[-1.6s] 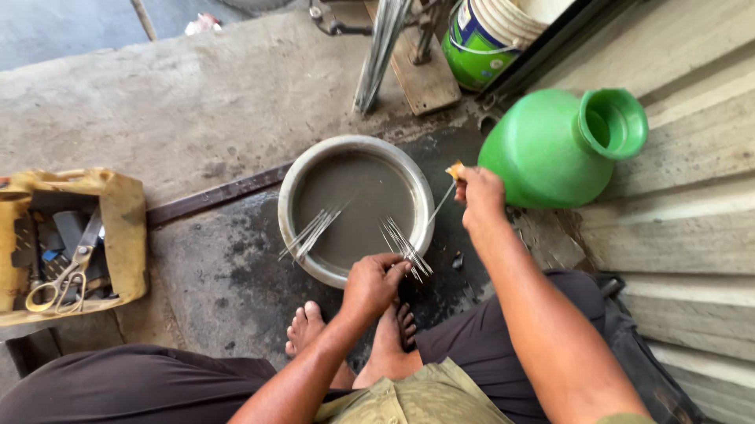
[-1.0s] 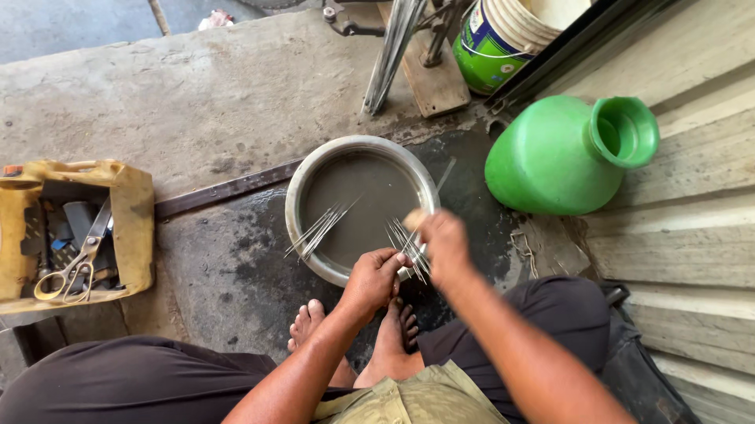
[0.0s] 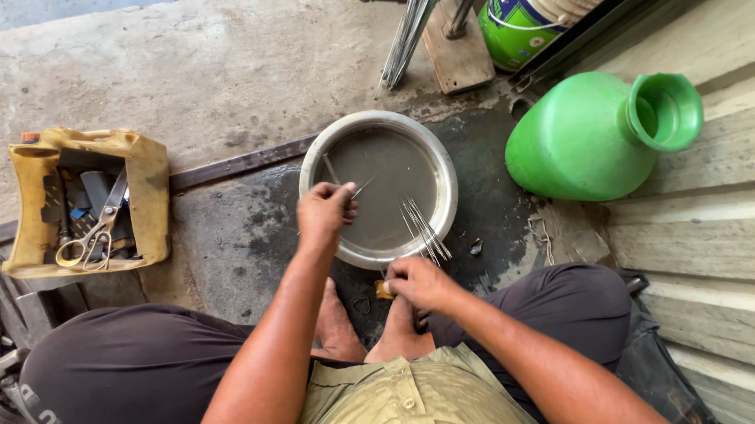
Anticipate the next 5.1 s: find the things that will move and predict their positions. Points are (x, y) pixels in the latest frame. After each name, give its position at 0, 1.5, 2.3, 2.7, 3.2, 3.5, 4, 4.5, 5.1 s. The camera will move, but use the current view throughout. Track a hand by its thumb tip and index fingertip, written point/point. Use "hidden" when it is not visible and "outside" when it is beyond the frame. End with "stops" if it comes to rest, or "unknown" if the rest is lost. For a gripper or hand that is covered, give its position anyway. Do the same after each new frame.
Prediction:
small yellow-brown sandpaper piece: (383, 289) (369, 203) (389, 138) (456, 115) hidden hidden hidden hidden hidden
thin metal bicycle spoke: (353, 214) (369, 187) (378, 176) (358, 167) hidden hidden hidden hidden hidden
thin metal bicycle spoke: hidden hidden hidden hidden hidden hidden hidden (392, 232) (379, 205)
left hand: (352, 185)/(348, 195) (356, 205)/(367, 195) (358, 204)/(370, 191) (324, 213)/(325, 214) (305, 215)/(303, 214) (313, 218)/(302, 217) (368, 218)/(356, 219) (403, 250)/(399, 257) (377, 244)/(379, 252)
right hand: (387, 280)/(392, 282) (379, 199)/(368, 201) (401, 126)/(394, 131) (464, 109)/(458, 109) (408, 215)/(416, 214) (425, 210)/(429, 211) (428, 196)/(437, 198) (391, 232)/(398, 243) (397, 241)/(394, 239)

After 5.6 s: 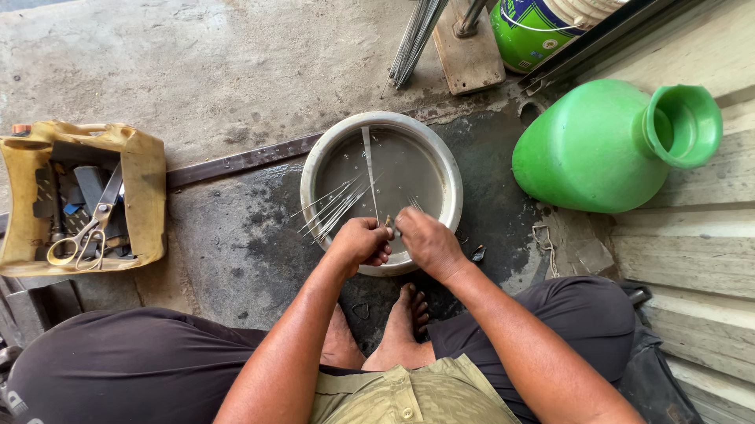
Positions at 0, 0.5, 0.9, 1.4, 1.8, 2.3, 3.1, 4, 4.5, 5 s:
small yellow-brown sandpaper piece: (389, 225) (384, 214) (392, 212) (400, 208) (411, 207) (446, 168) (451, 171) (414, 201) (395, 216) (409, 256)
thin metal bicycle spoke: (373, 186) (358, 188) (380, 186) (408, 194) (420, 199) (427, 209) (431, 212) (417, 193) (410, 182) (386, 196)
left hand: (389, 230)/(392, 237) (386, 217)/(389, 223) (378, 235)/(383, 243) (398, 246)/(399, 257) (404, 253)/(401, 253) (407, 253)/(404, 257) (409, 257)/(408, 254) unknown
right hand: (400, 228)/(399, 223) (392, 216)/(393, 221) (404, 211)/(399, 208) (415, 204)/(406, 203) (415, 204)/(417, 203) (443, 178)/(450, 177) (456, 167)/(456, 170) (366, 194)/(367, 197) (388, 204)/(391, 205) (410, 255)/(411, 253)

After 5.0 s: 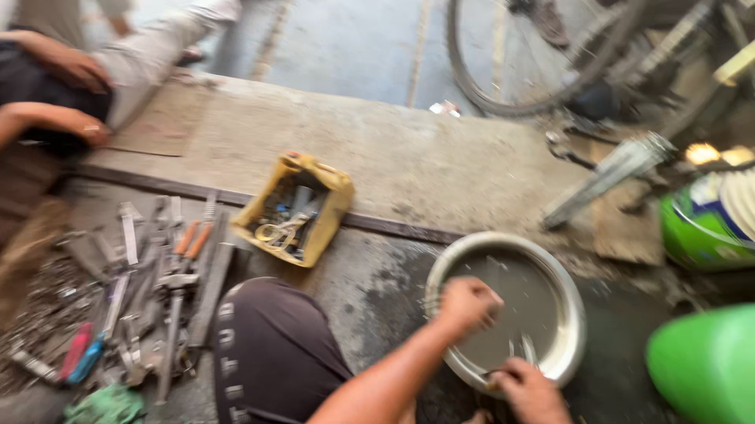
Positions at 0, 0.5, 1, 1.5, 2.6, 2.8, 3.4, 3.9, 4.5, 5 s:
small yellow-brown sandpaper piece: (492, 379) (463, 391) (481, 354) (479, 346) (482, 355) (461, 398) (482, 383) (497, 356) (517, 321) (508, 316)
thin metal bicycle spoke: (495, 309) (465, 308) (481, 345) (479, 353) (485, 354) (466, 325) (483, 299) (480, 285) (492, 300) (503, 315)
left hand: (494, 299)/(493, 301) (469, 281)/(467, 277) (483, 302)/(476, 301) (483, 310)/(476, 310) (487, 314)/(474, 315) (477, 296)/(466, 299) (497, 320)/(484, 323) (486, 300)/(479, 300) (488, 321)/(495, 318) (483, 327)/(501, 310)
right hand: (495, 379)/(495, 378) (473, 372)/(473, 377) (481, 360)/(479, 366) (481, 352)/(479, 359) (486, 361)/(487, 366) (474, 388)/(477, 393) (488, 383)/(491, 390) (486, 351)/(484, 346) (528, 319)/(516, 315) (521, 308)/(512, 304)

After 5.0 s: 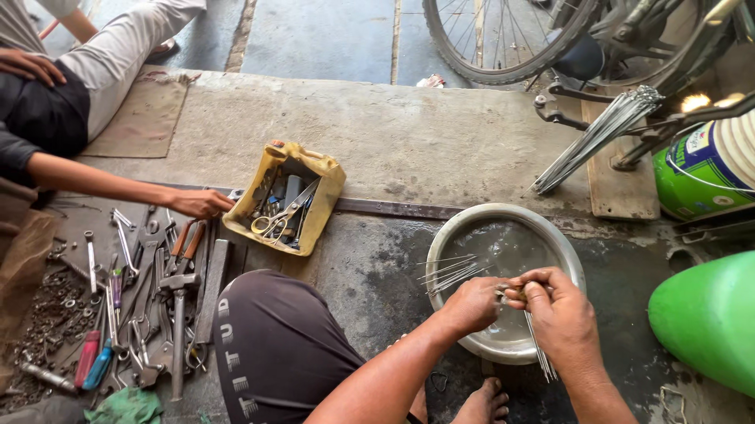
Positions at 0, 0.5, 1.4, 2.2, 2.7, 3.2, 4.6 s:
small yellow-brown sandpaper piece: (520, 292) (583, 289) hidden hidden hidden hidden (523, 300)
thin metal bicycle spoke: (514, 290) (549, 290) hidden hidden hidden hidden hidden
thin metal bicycle spoke: hidden hidden hidden hidden hidden (513, 328) (533, 288)
left hand: (494, 303)/(511, 284) (497, 304)/(510, 291) (440, 262)/(435, 263) (493, 320)/(484, 315) (510, 342)/(495, 335) (525, 357)/(520, 358) (507, 335)/(508, 344)
right hand: (533, 283)/(523, 280) (598, 274)/(590, 269) (534, 322)/(542, 323) (553, 331)/(556, 333) (554, 339)/(561, 343) (517, 327)/(516, 336) (540, 307)/(529, 300)

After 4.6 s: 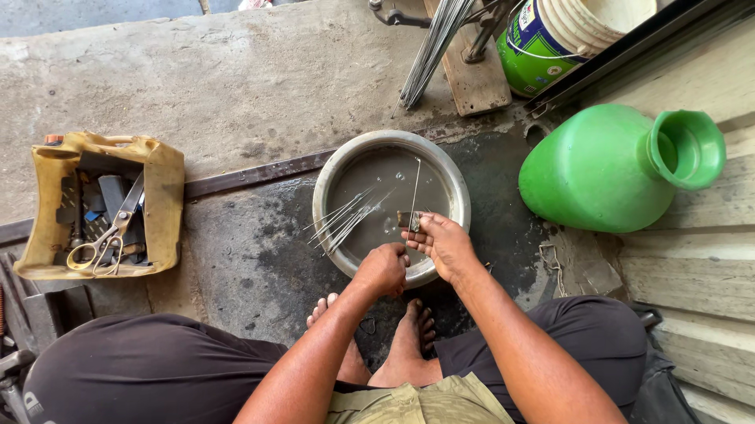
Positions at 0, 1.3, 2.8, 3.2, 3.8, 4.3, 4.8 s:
small yellow-brown sandpaper piece: (408, 220) (433, 230) (474, 194) (464, 200) (422, 240) (403, 321) (401, 269)
thin metal bicycle spoke: (413, 206) (445, 222) (454, 227) (452, 225) (440, 214) (376, 247) (405, 272)
left hand: (403, 259)/(407, 266) (419, 265)/(418, 263) (428, 262)/(425, 261) (427, 262)/(423, 262) (422, 250)/(413, 251) (372, 209)/(367, 213) (396, 221)/(384, 227)
right hand: (424, 221)/(413, 218) (442, 229)/(441, 231) (463, 202)/(464, 204) (454, 208)/(457, 209) (425, 240)/(424, 243) (404, 300)/(406, 304) (402, 267)/(403, 273)

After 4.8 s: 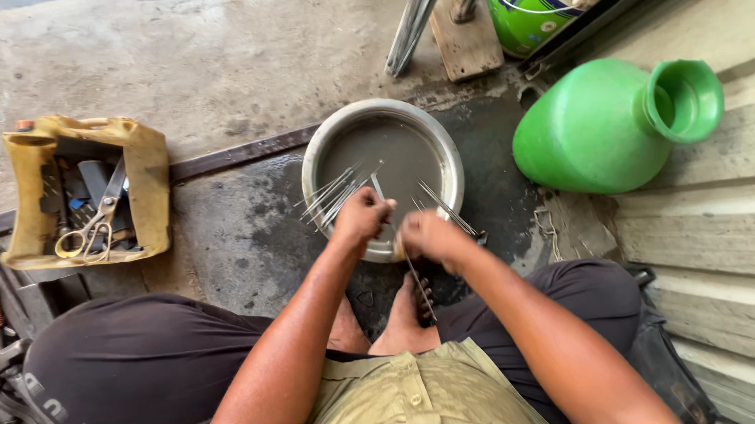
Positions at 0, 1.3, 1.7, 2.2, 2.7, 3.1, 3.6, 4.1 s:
small yellow-brown sandpaper piece: (400, 246) (399, 247) (398, 239) (399, 275) (406, 266) (408, 268) hidden hidden
thin metal bicycle spoke: (403, 249) (400, 239) (404, 249) (380, 224) (381, 195) (372, 180) hidden hidden
left hand: (392, 198)/(381, 205) (394, 200)/(383, 208) (391, 197)/(384, 205) (370, 183)/(369, 189) (389, 200)/(386, 204) (374, 203)/(370, 203) (331, 190)/(331, 189) (415, 240)/(411, 238)
right hand: (400, 244)/(401, 250) (404, 246)/(403, 251) (402, 241)/(404, 248) (405, 264)/(407, 269) (408, 258)/(411, 264) (414, 254)/(416, 258) (428, 217)/(433, 215) (405, 221)/(408, 229)

